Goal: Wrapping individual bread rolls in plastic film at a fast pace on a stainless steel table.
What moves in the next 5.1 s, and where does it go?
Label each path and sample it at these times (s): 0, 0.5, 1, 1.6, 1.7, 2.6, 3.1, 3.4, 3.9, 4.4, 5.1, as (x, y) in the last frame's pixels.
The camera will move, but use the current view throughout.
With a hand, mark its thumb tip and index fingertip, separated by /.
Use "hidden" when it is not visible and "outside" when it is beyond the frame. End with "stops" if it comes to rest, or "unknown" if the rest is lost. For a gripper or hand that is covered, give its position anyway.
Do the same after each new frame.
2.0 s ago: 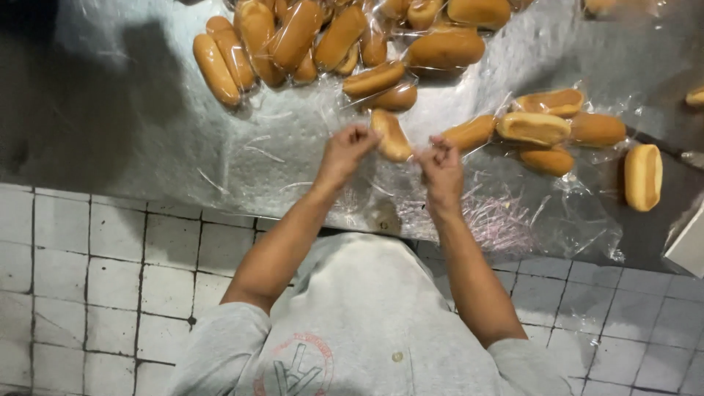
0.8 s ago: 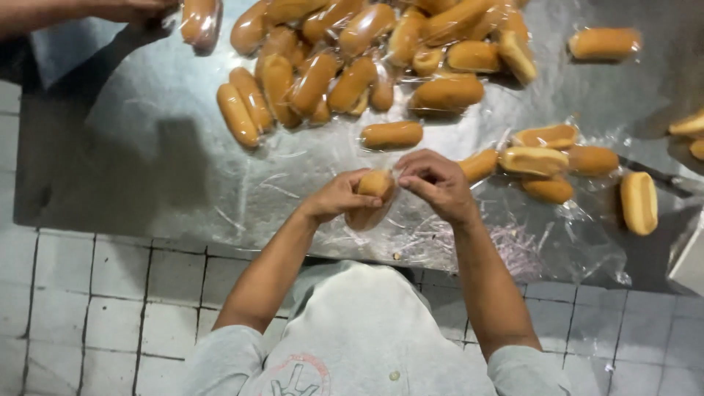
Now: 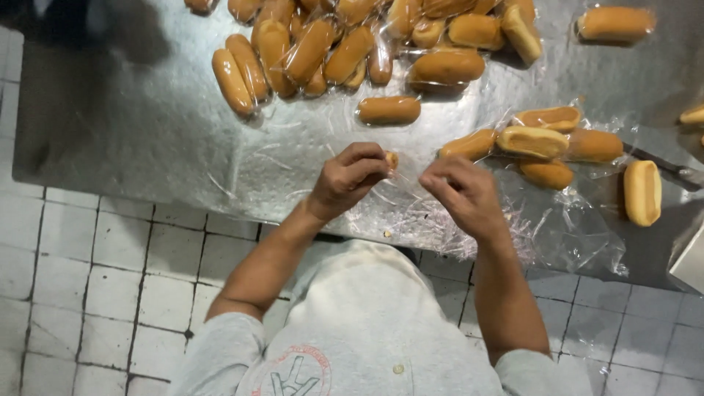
bread roll in clear plastic: (388, 164) (366, 166) (386, 158) (408, 176) (403, 177) (374, 215) (398, 158) (354, 161) (307, 149) outside hidden
bread roll in clear plastic: (388, 110) (388, 110) (388, 110) (388, 110) (388, 110) (388, 110) (388, 110) (388, 110) (388, 110) (340, 149) (406, 158)
left hand: (392, 170)/(390, 172) (372, 166)/(365, 159) (385, 161)/(387, 142) (397, 139)/(394, 143) (402, 135)/(399, 141) (365, 201)/(353, 194) (368, 180)/(383, 138) (347, 172)/(353, 148) (303, 148)/(302, 134) (352, 149)/(339, 128) (388, 157)/(389, 155)
right hand: (415, 184)/(415, 183) (410, 181)/(421, 184) (379, 168)/(390, 163) (455, 197)/(475, 156) (423, 194)/(436, 152) (383, 195)/(395, 203) (403, 135)/(405, 140) (383, 145)/(382, 153) (354, 129)/(363, 128) (345, 158)/(359, 150) (418, 163)/(417, 159)

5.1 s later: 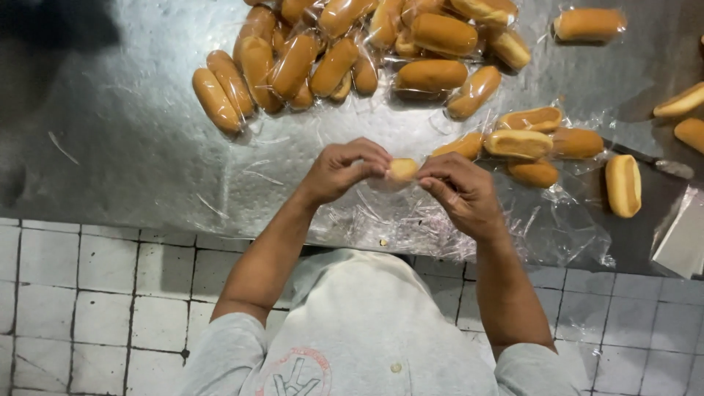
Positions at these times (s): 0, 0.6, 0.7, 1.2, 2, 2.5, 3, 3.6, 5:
bread roll in clear plastic: (400, 172) (374, 173) (366, 178) (413, 188) (370, 182) (230, 26) (188, 6) stops
bread roll in clear plastic: (431, 75) (431, 75) (431, 75) (431, 75) (431, 75) (431, 75) (370, 101) (369, 190) (393, 194)
left hand: (385, 175)/(386, 173) (402, 190)/(400, 192) (401, 192)/(402, 193) (394, 175)/(392, 170) (361, 197)/(362, 185) (245, 117)/(230, 108) (344, 168)/(341, 166) (372, 206)/(377, 174) (393, 199)/(395, 190)
right hand: (415, 181)/(414, 177) (402, 199)/(408, 192) (396, 206)/(405, 196) (516, 187)/(519, 175) (382, 195)/(382, 191) (438, 96)/(444, 71) (385, 120)/(397, 101) (389, 175)/(392, 160) (401, 212)/(408, 208)

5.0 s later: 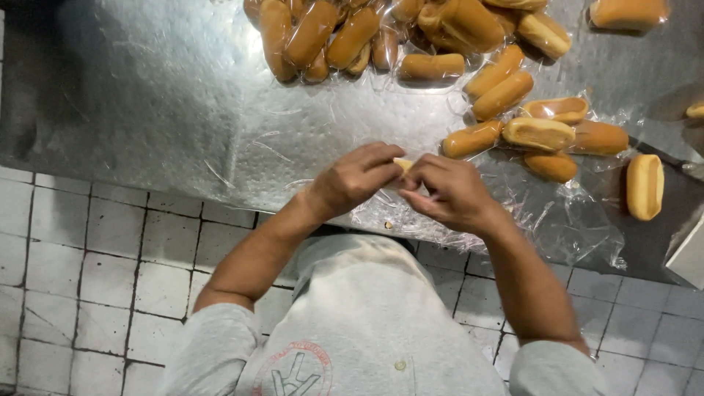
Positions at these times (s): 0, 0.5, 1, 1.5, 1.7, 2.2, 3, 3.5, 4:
bread roll in clear plastic: (403, 168) (371, 166) (378, 163) outside outside outside hidden hidden hidden
bread roll in clear plastic: (310, 32) (310, 32) (310, 32) (310, 32) (310, 30) (367, 160) (423, 166) (422, 156) (394, 113)
left hand: (402, 173)/(404, 165) (391, 114)/(387, 115) (376, 201)/(378, 172) (302, 34)/(286, 10) (327, 58)/(302, 39) (370, 177)/(377, 139) (425, 165)/(423, 160) (405, 136)/(400, 135) (381, 125)/(374, 124)
right hand: (409, 189)/(416, 186) (416, 136)/(414, 136) (388, 185)/(387, 184) (498, 282)/(508, 282) (469, 246)/(476, 231) (379, 130)/(380, 125) (417, 174)/(424, 168) (539, 165)/(537, 157) (415, 138)/(423, 133)

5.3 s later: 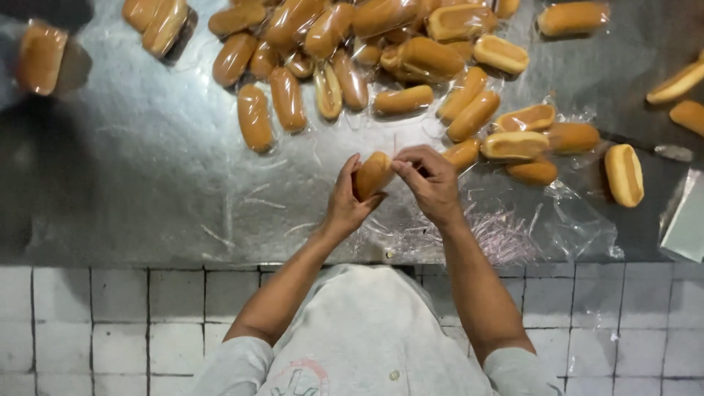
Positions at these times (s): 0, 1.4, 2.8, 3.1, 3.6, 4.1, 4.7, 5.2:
bread roll in clear plastic: (255, 117) (255, 117) (255, 117) (278, 124) (370, 207) (430, 196) (440, 219) (428, 212)
left hand: (385, 201)/(360, 154) (397, 221)/(394, 217) (242, 120)/(230, 128) (292, 135)/(271, 125) (373, 222)/(375, 177) (415, 204)/(411, 192) (428, 211)/(430, 191) (427, 216)/(427, 216)
right hand: (392, 167)/(395, 162) (401, 233)/(409, 233) (461, 237)/(478, 227) (455, 240)/(463, 219) (381, 199)/(382, 187) (435, 210)/(440, 202) (452, 222)/(457, 215) (445, 227)/(447, 223)

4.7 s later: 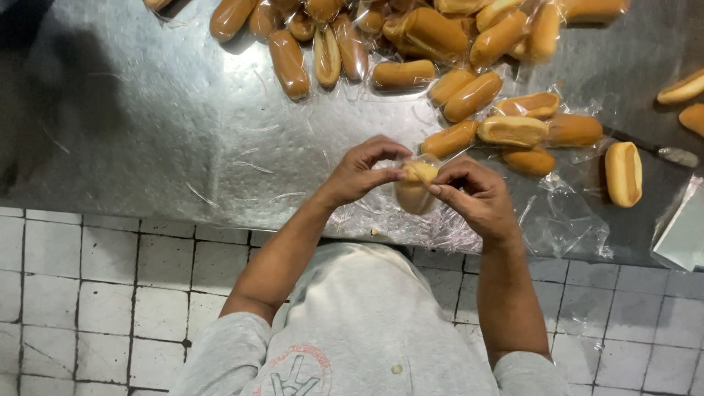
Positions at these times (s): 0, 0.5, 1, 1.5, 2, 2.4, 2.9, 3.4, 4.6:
bread roll in clear plastic: (416, 184) (402, 173) (392, 170) (389, 157) (390, 155) (380, 163) (375, 173) (357, 169) (144, 25)
bread roll in clear plastic: (288, 64) (288, 64) (288, 64) (288, 64) (288, 64) (288, 64) (288, 64) (288, 64) (288, 131)
left hand: (406, 177)/(410, 156) (402, 179)/(403, 179) (388, 178)/(391, 169) (388, 171)/(389, 160) (382, 162)/(384, 155) (383, 164)/(383, 153) (373, 136)/(367, 133) (342, 170)/(339, 168) (291, 124)/(290, 110)
right hand: (429, 189)/(434, 181) (421, 193)/(424, 190) (387, 186)/(398, 188) (384, 170)/(395, 169) (399, 162)/(404, 155) (377, 169)/(387, 170) (405, 152)/(405, 144) (374, 176)/(377, 175) (302, 120)/(320, 102)

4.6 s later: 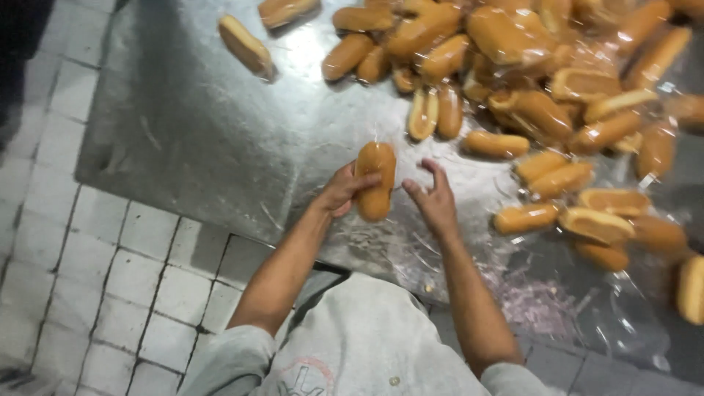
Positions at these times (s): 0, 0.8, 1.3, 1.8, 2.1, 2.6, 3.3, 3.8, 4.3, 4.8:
bread roll in clear plastic: (375, 180) (505, 319) (527, 308) (502, 295) (511, 283) (500, 283) (418, 214) (294, 33) stops
bread roll in clear plastic: (496, 144) (496, 144) (496, 144) (496, 144) (496, 144) (496, 144) (496, 144) (480, 151) (448, 253) (436, 213)
left hand: (382, 177)/(380, 160) (470, 278)/(472, 268) (488, 267)/(489, 270) (476, 271)/(476, 267) (488, 272)/(490, 271) (483, 245)/(476, 244) (407, 228)/(415, 213) (374, 184)/(368, 175) (447, 261)/(461, 236) (414, 211)/(416, 196)
right hand: (401, 183)/(418, 165) (490, 278)/(495, 265) (515, 295)/(520, 291) (528, 295)/(533, 289) (489, 278)/(495, 273) (549, 275)/(561, 251) (437, 215)/(435, 216) (476, 156)/(474, 164) (473, 233)/(483, 220) (461, 254)/(467, 250)

